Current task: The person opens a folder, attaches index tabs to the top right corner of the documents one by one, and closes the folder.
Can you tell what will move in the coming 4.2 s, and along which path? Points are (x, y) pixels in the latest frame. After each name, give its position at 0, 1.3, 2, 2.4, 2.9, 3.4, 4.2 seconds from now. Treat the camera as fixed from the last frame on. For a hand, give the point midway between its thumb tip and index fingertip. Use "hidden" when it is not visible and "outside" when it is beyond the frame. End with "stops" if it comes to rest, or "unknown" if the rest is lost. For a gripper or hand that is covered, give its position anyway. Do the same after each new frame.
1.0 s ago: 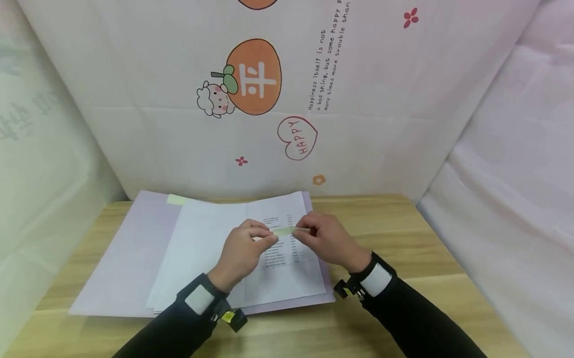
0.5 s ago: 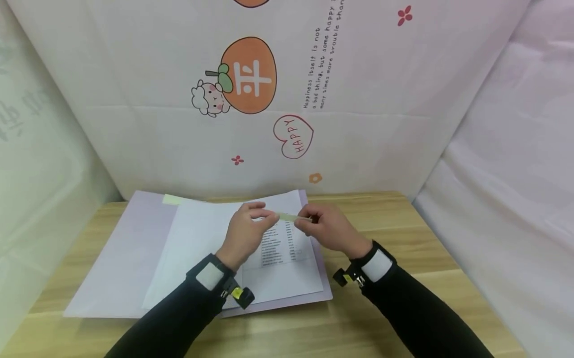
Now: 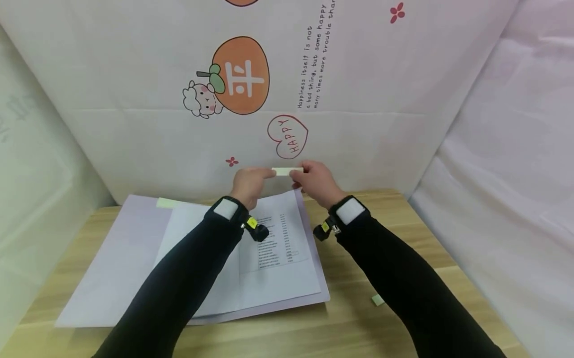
pale green index tab: (286, 171) (291, 203) (292, 204) (291, 203) (287, 204) (291, 204) (297, 205)
left hand: (278, 172) (286, 208) (288, 210) (284, 215) (290, 218) (298, 224) (291, 227)
right hand: (297, 176) (306, 205) (305, 206) (308, 208) (297, 211) (298, 220) (299, 235)

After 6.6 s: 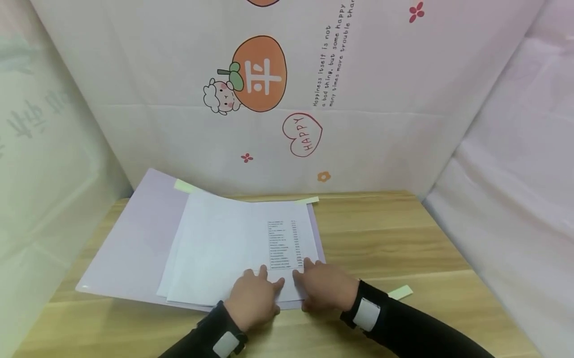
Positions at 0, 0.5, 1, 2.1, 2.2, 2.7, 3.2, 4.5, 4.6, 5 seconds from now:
white printed document pages: (238, 251) (238, 251) (238, 251) (239, 250) (240, 250) (240, 248) (239, 241) (273, 246) (273, 247) (278, 257)
left hand: (286, 298) (199, 269) (122, 266) (130, 268) (131, 267) (130, 269) (134, 267) (133, 274) stops
right hand: (304, 292) (303, 293) (303, 293) (206, 297) (206, 295) (220, 295) (234, 283) (311, 272) (313, 272) (328, 269)

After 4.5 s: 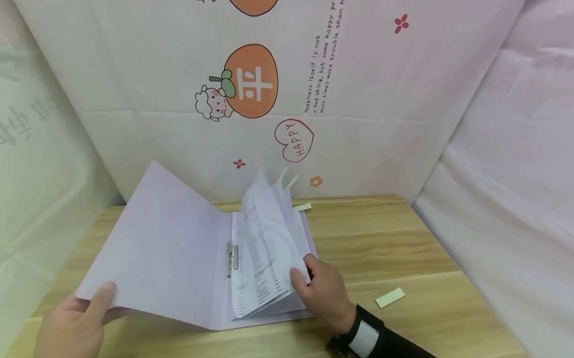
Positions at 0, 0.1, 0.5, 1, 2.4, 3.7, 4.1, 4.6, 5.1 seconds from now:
lavender folder: (206, 259) (206, 259) (207, 258) (209, 258) (270, 257) (272, 262) (270, 263) (270, 264) hidden
white printed document pages: (267, 251) (267, 251) (273, 261) (270, 262) (270, 262) hidden hidden hidden hidden
left hand: (122, 283) (123, 283) (125, 282) (130, 280) (251, 274) (257, 278) stops
right hand: (305, 276) (308, 276) (323, 272) (306, 286) (343, 263) (286, 259) (284, 275) (285, 276) unknown

